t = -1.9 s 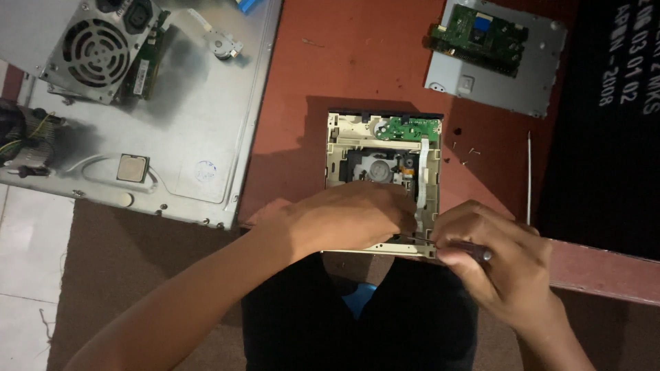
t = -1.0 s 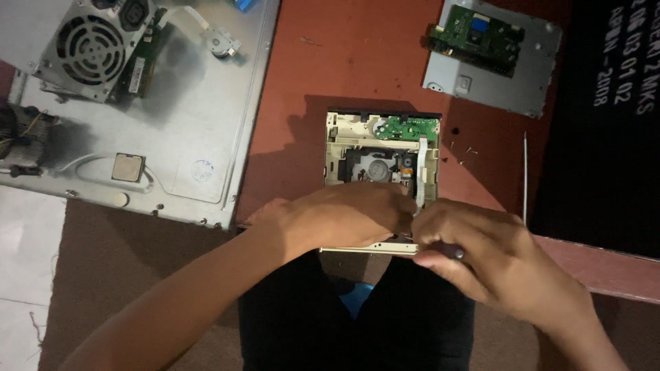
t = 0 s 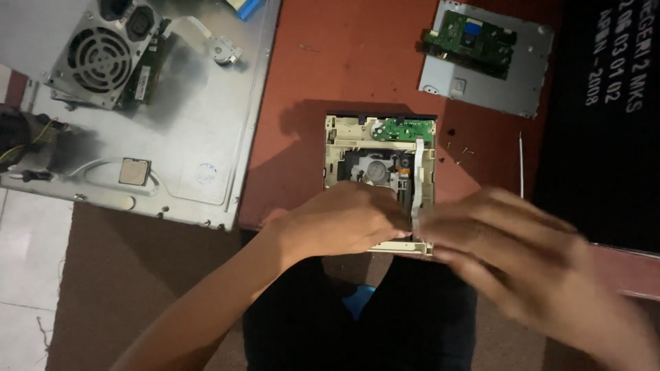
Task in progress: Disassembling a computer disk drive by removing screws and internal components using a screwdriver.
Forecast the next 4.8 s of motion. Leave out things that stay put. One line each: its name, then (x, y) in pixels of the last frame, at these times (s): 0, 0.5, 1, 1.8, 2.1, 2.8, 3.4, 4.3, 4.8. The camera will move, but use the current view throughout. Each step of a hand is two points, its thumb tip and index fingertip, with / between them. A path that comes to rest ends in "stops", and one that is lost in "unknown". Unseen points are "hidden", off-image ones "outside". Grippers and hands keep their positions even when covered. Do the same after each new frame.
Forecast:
screwdriver with clear and red handle: (429, 233) (422, 233) (427, 235) hidden hidden hidden hidden (523, 277) (469, 266)
left hand: (392, 224)/(390, 232) (413, 234)/(428, 238) (410, 242)/(416, 234) (407, 241)/(406, 235) (398, 230)/(399, 234) (402, 228)/(399, 230) (407, 236)/(405, 236) (396, 229)/(390, 231) (395, 242)/(407, 237)
right hand: (440, 263)/(428, 226) (426, 225)/(471, 237) (439, 248)/(473, 239) (422, 240)/(471, 254) (481, 241)/(457, 236) (488, 232)/(440, 213) (423, 252)/(465, 251) (548, 309)/(542, 306) (495, 276)/(519, 296)

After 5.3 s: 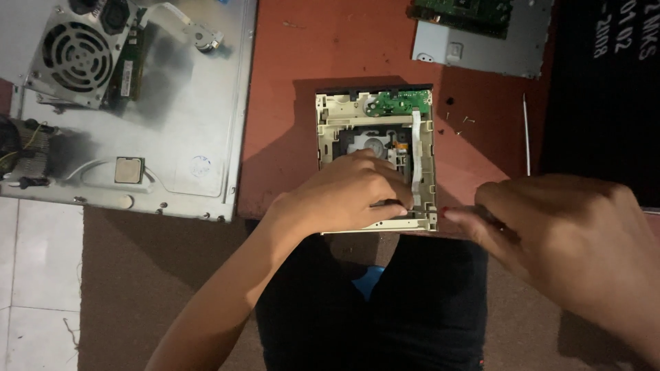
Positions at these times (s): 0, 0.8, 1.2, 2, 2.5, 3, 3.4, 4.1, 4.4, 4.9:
screwdriver with clear and red handle: (445, 213) (433, 215) (417, 215) hidden hidden hidden (502, 245) (601, 313) (570, 320) (564, 318)
small black screw: (450, 101) (450, 101) (450, 101) (450, 101) (450, 101) (450, 101) (450, 101) (450, 101) (444, 122) (433, 166)
left hand: (398, 211)/(402, 209) (396, 209)/(397, 211) (402, 221)/(402, 211) (397, 208)/(389, 208) (397, 207)/(385, 210) (390, 209)/(404, 209) (387, 211)/(399, 214) (413, 191)/(401, 192) (431, 97)/(458, 99) (436, 102)/(453, 99)
right hand: (466, 215)/(512, 238) (456, 227)/(465, 208) (429, 218)/(480, 217) (451, 207)/(453, 202) (459, 229)/(460, 224) (482, 230)/(472, 221) (534, 265)/(543, 260) (633, 335)/(604, 326) (601, 344)/(575, 336) (596, 339)/(574, 333)

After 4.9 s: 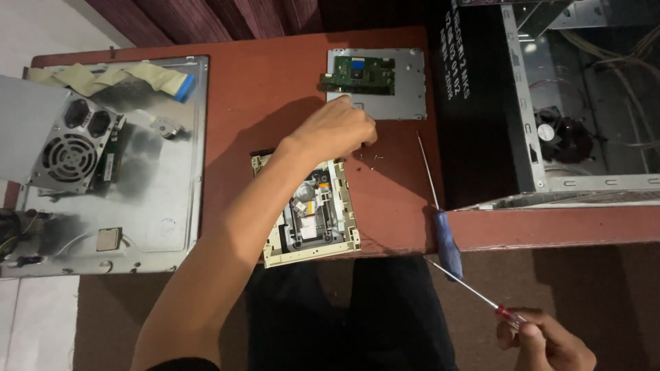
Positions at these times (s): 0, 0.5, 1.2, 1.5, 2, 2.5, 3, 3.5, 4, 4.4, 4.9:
screwdriver with clear and red handle: (499, 308) (494, 267) (305, 236) (309, 225) (322, 213) (314, 215) (324, 213) (322, 214) (305, 232) (294, 220) (318, 255)
small black screw: (341, 189) (320, 235) (257, 252) (267, 241) hidden hidden hidden hidden (276, 242) (257, 239) (260, 258)
left hand: (352, 144)/(365, 140) (320, 236)/(315, 230) (259, 268)/(261, 253) (259, 251)/(261, 233) (241, 239)/(238, 228) (241, 252)/(238, 244) (245, 253)/(241, 244) (243, 254)/(240, 244) (268, 258)/(252, 240) (263, 241)/(239, 239) (262, 264)/(242, 255)
right hand: (527, 321)/(510, 321) (506, 283)/(514, 268) (296, 242)/(256, 245) (298, 233)/(276, 237) (322, 226)/(304, 235) (311, 227)/(305, 230) (325, 226)/(309, 238) (316, 226)/(318, 231) (296, 247)/(282, 237) (277, 247)/(267, 236) (311, 261)/(266, 253)

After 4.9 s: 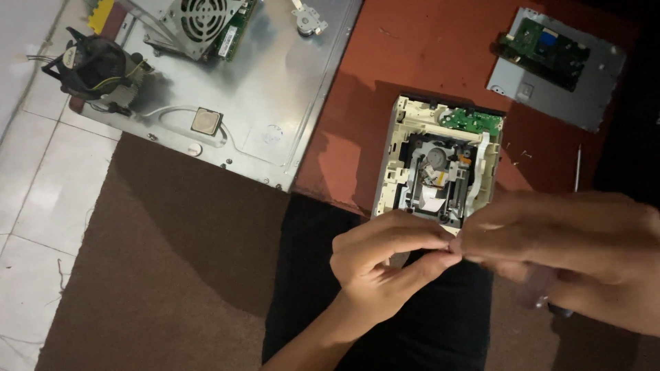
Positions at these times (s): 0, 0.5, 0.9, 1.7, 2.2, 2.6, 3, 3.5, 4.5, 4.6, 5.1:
screwdriver with clear and red handle: (538, 278) (541, 287) (528, 280) (462, 203) (459, 206) (449, 202) (458, 204) (450, 203) (451, 193) stops
left hand: (458, 257)/(444, 239) (460, 272)/(451, 253) (450, 258)/(442, 242) (369, 215)/(371, 200) stops
right hand: (504, 274)/(460, 244) (496, 277)/(465, 253) (498, 270)/(467, 240) (445, 204)/(428, 211) (449, 204)/(430, 213) (439, 209)/(429, 214) (446, 205)/(434, 211) (443, 209)/(440, 216) (443, 210)/(415, 208) (442, 212)/(414, 207) (440, 206)/(422, 209)

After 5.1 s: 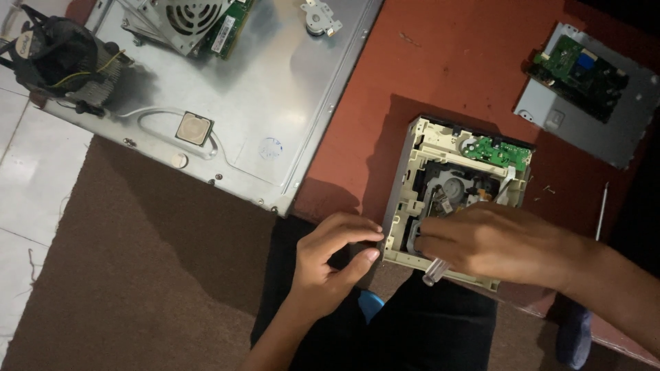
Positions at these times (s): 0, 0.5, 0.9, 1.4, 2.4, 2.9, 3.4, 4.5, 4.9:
screwdriver with clear and red handle: (465, 233) (461, 233) (467, 230) (467, 236) (459, 234) (456, 236) (459, 232) (515, 289) (506, 286)
left hand: (377, 256)/(381, 239) (378, 256)/(382, 240) (380, 258)/(385, 241) (379, 259)/(384, 240) (397, 269)/(398, 249) (416, 284)/(411, 254) (418, 288)/(412, 257) (414, 279)/(412, 254) (414, 275)/(411, 253)
right hand: (452, 245)/(433, 247) (456, 240)/(440, 248) (454, 248)/(420, 247) (454, 249)/(425, 250) (449, 245)/(420, 250) (442, 255)/(423, 252) (433, 251)/(429, 252) (540, 296)/(543, 285) (527, 291)/(523, 280)

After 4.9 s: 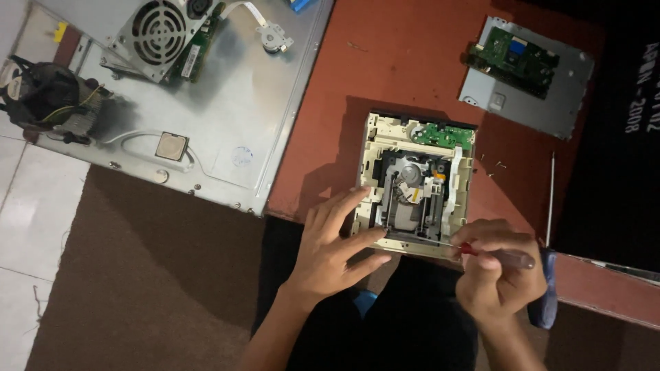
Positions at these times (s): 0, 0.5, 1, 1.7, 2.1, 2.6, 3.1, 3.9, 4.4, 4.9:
screwdriver with clear and red handle: (465, 248) (447, 250) (426, 238) (428, 233) (422, 226) (420, 230) hidden hidden hidden hidden
left hand: (391, 257)/(385, 237) (391, 258)/(384, 239) (399, 243)/(398, 226) (405, 237)/(405, 229) (401, 231)/(402, 229) (395, 233)/(407, 226) (397, 232)/(410, 227) (389, 226)/(392, 231) (403, 229)/(404, 238) (391, 224)/(397, 229)
right hand: (480, 248)/(480, 242) (452, 247)/(459, 246) (407, 243)/(430, 233) (421, 229)/(457, 230) (456, 245)/(443, 226) (458, 246)/(431, 229) (445, 241)/(433, 217) (423, 232)/(421, 226) (429, 245)/(435, 237) (419, 239)/(428, 233)

